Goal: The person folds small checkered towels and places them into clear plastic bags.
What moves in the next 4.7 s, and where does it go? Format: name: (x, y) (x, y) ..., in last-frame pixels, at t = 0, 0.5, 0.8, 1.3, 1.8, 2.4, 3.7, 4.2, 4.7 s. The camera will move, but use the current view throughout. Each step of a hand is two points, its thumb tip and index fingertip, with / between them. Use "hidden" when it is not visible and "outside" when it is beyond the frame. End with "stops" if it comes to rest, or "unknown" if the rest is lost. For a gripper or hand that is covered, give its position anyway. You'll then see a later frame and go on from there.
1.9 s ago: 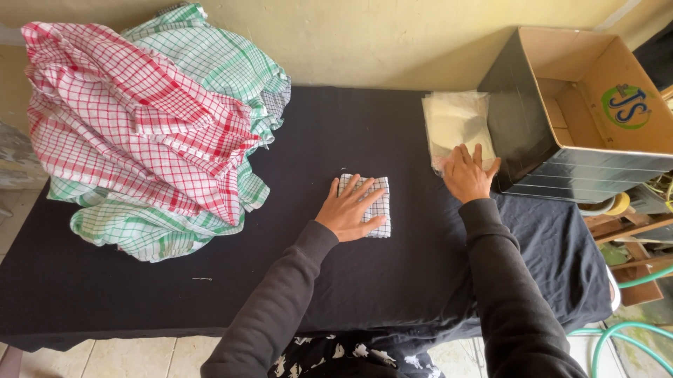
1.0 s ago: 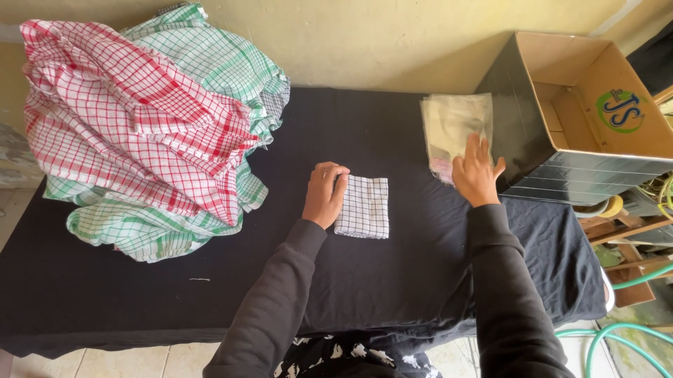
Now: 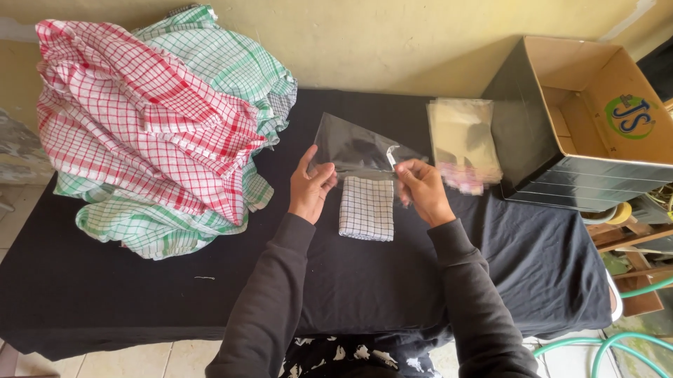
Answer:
clear plastic bag: (363, 150) (365, 172) (368, 174) (362, 175) (331, 171) (342, 168) (313, 157) stops
left hand: (333, 167)/(316, 148) (340, 169)/(332, 168) (325, 158)/(333, 156) (320, 161)/(319, 162) (318, 168)/(316, 142) (338, 169)/(330, 143) (322, 161)/(294, 133) (325, 165)/(293, 130) (319, 166)/(287, 128)
right hand: (399, 167)/(397, 170) (408, 170)/(401, 168) (408, 179)/(392, 178) (407, 178)/(382, 167) (354, 216)/(335, 202) (367, 206)/(349, 180) (377, 190)/(396, 193) (366, 197)/(390, 184) (364, 199)/(370, 194)

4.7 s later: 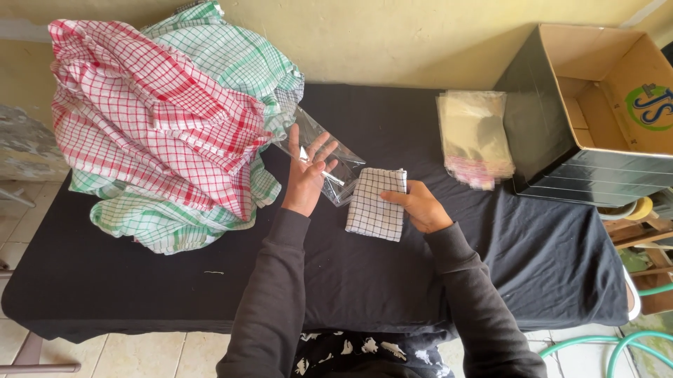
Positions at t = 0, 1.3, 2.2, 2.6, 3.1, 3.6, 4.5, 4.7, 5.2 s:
folded black-and-white checkered towel: (376, 204) (370, 204) (366, 210) (368, 212) (369, 212) (368, 211) (372, 200) (366, 194) (373, 188)
clear plastic bag: (317, 153) (332, 134) (335, 135) (344, 132) (348, 132) (347, 134) (347, 134) (336, 134) (345, 142)
left hand: (325, 162)/(293, 124) (347, 171)/(333, 139) (347, 166)/(352, 140) (363, 174)/(353, 147) (371, 186)/(364, 150) (366, 180)/(365, 150) (365, 183)/(358, 147) (352, 174)/(346, 142) (352, 169)/(359, 144)
right hand: (371, 195)/(377, 190) (364, 184)/(371, 188) (374, 175)/(365, 185) (373, 176)/(366, 185) (377, 171)/(367, 185) (379, 171)/(372, 187) (385, 172)/(377, 185) (383, 179)/(376, 180) (393, 173)/(394, 173)

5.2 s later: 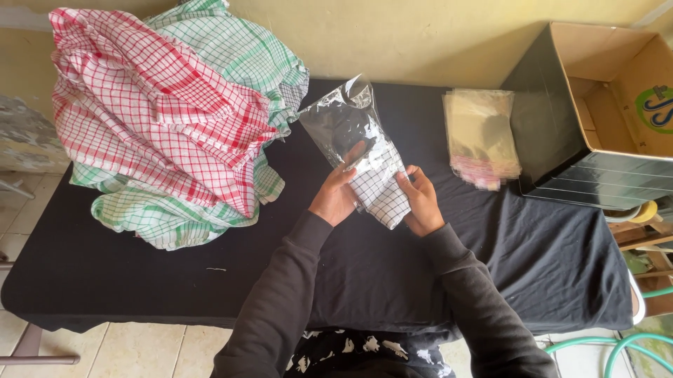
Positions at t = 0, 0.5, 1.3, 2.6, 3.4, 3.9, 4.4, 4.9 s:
folded black-and-white checkered towel: (379, 187) (366, 181) (349, 168) (365, 169) (346, 179) (353, 178) (358, 170) (347, 174)
clear plastic bag: (351, 140) (344, 140) (338, 146) (358, 157) (339, 165) (350, 168) (356, 166) (344, 174)
left hand: (358, 167)/(365, 142) (348, 156)/(357, 152) (335, 148)/(346, 147) (322, 144)/(356, 144) (321, 148)/(342, 146) (321, 158)/(350, 158) (324, 155)/(355, 154) (321, 150)/(352, 141)
right hand: (399, 172)/(400, 172) (393, 182)/(398, 172) (366, 202)/(361, 180) (383, 196)/(366, 174) (356, 219)/(341, 187) (353, 212)/(344, 176) (367, 198)/(349, 175) (365, 197)/(343, 183)

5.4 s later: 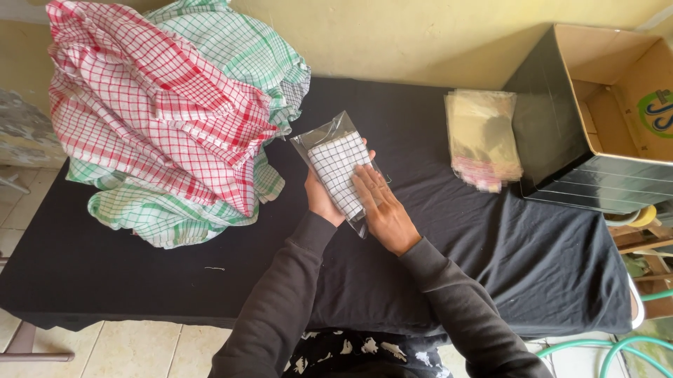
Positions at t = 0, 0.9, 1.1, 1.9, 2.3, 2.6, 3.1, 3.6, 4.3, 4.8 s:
folded black-and-white checkered towel: (343, 172) (369, 162) (367, 162) (379, 161) (377, 166) (369, 182) (366, 183) (374, 175) (368, 200) (372, 196)
clear plastic bag: (342, 172) (370, 165) (366, 163) (384, 169) (386, 172) (380, 184) (379, 184) (381, 172) (380, 192) (380, 192)
left hand: (314, 147)/(347, 135) (335, 150)/(331, 159) (334, 149)/(333, 144) (371, 166)/(369, 151) (324, 145)/(356, 155) (360, 174)/(360, 170) (358, 178)/(355, 175) (351, 187)/(372, 176) (371, 200)/(367, 173) (370, 170)/(351, 161)
right hand: (368, 198)/(354, 175) (386, 192)/(382, 176) (385, 180)/(381, 191) (386, 170)/(380, 174) (393, 179)/(387, 182) (380, 188)/(379, 190) (389, 191)/(391, 180) (438, 165)/(433, 158) (376, 196)/(374, 169) (401, 192)/(407, 183)

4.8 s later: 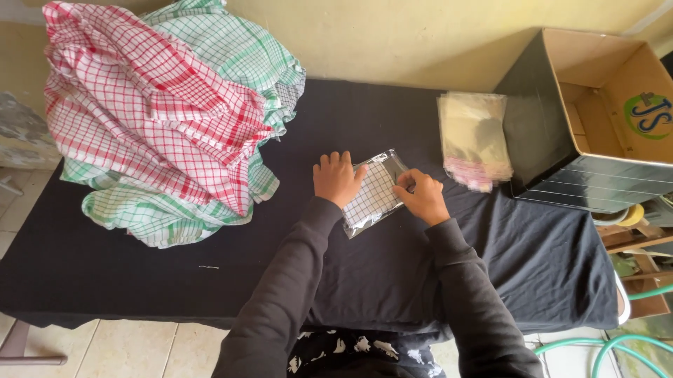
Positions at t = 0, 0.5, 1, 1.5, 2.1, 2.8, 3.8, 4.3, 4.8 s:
folded black-and-white checkered towel: (366, 195) (377, 176) (377, 185) (367, 180) (348, 93) (337, 90) stops
clear plastic bag: (373, 191) (386, 164) (382, 170) (380, 165) (361, 91) (349, 91) stops
red-and-white checkered towel: (159, 84) (159, 84) (159, 84) (159, 84) (159, 84) (159, 84) (159, 84) (163, 52) (310, 192)
left hand: (364, 170)/(345, 160) (366, 149)/(363, 152) (371, 154)/(373, 149) (366, 165)/(362, 162) (306, 144)/(313, 146) (309, 146)/(313, 146) (267, 125)/(249, 105) (231, 88)/(228, 52) (419, 182)/(406, 179)
right hand: (394, 190)/(400, 182) (423, 163)/(429, 154) (402, 169)/(403, 162) (398, 173)/(400, 169) (376, 103)/(374, 103) (347, 111)/(356, 107) (386, 202)/(377, 186) (411, 192)/(405, 190) (387, 196)/(389, 183)

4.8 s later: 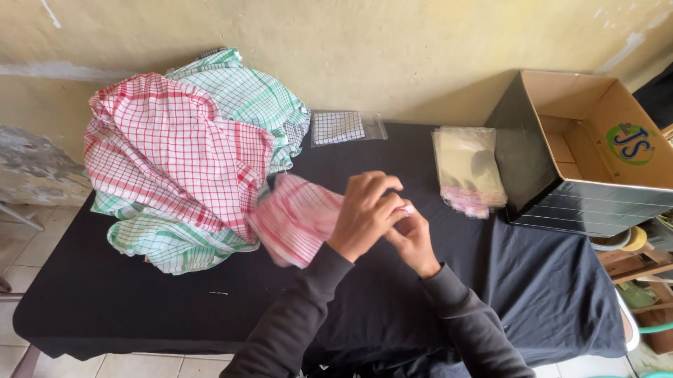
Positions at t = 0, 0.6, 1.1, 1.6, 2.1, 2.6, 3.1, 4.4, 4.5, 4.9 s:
red-and-white checkered towel: (310, 218) (375, 227) (389, 222) (384, 231) (390, 251) (427, 234) (416, 246) (363, 232) (360, 229) (361, 219)
left hand: (409, 207)/(396, 205) (355, 219)/(356, 216) (373, 209)/(367, 209) (373, 232)/(376, 220) (404, 234)/(397, 218) (340, 199)/(344, 200) (397, 239)/(394, 239) (278, 141)/(280, 135) (279, 142)/(279, 137) (283, 135)/(279, 137)
right hand: (381, 222)/(383, 209) (475, 195)/(453, 205) (456, 213)/(466, 181) (448, 211)/(441, 205) (414, 231)/(402, 211) (501, 187)/(484, 201) (465, 190)/(455, 210) (466, 170)/(461, 168) (460, 172)/(460, 169) (463, 166)/(459, 166)

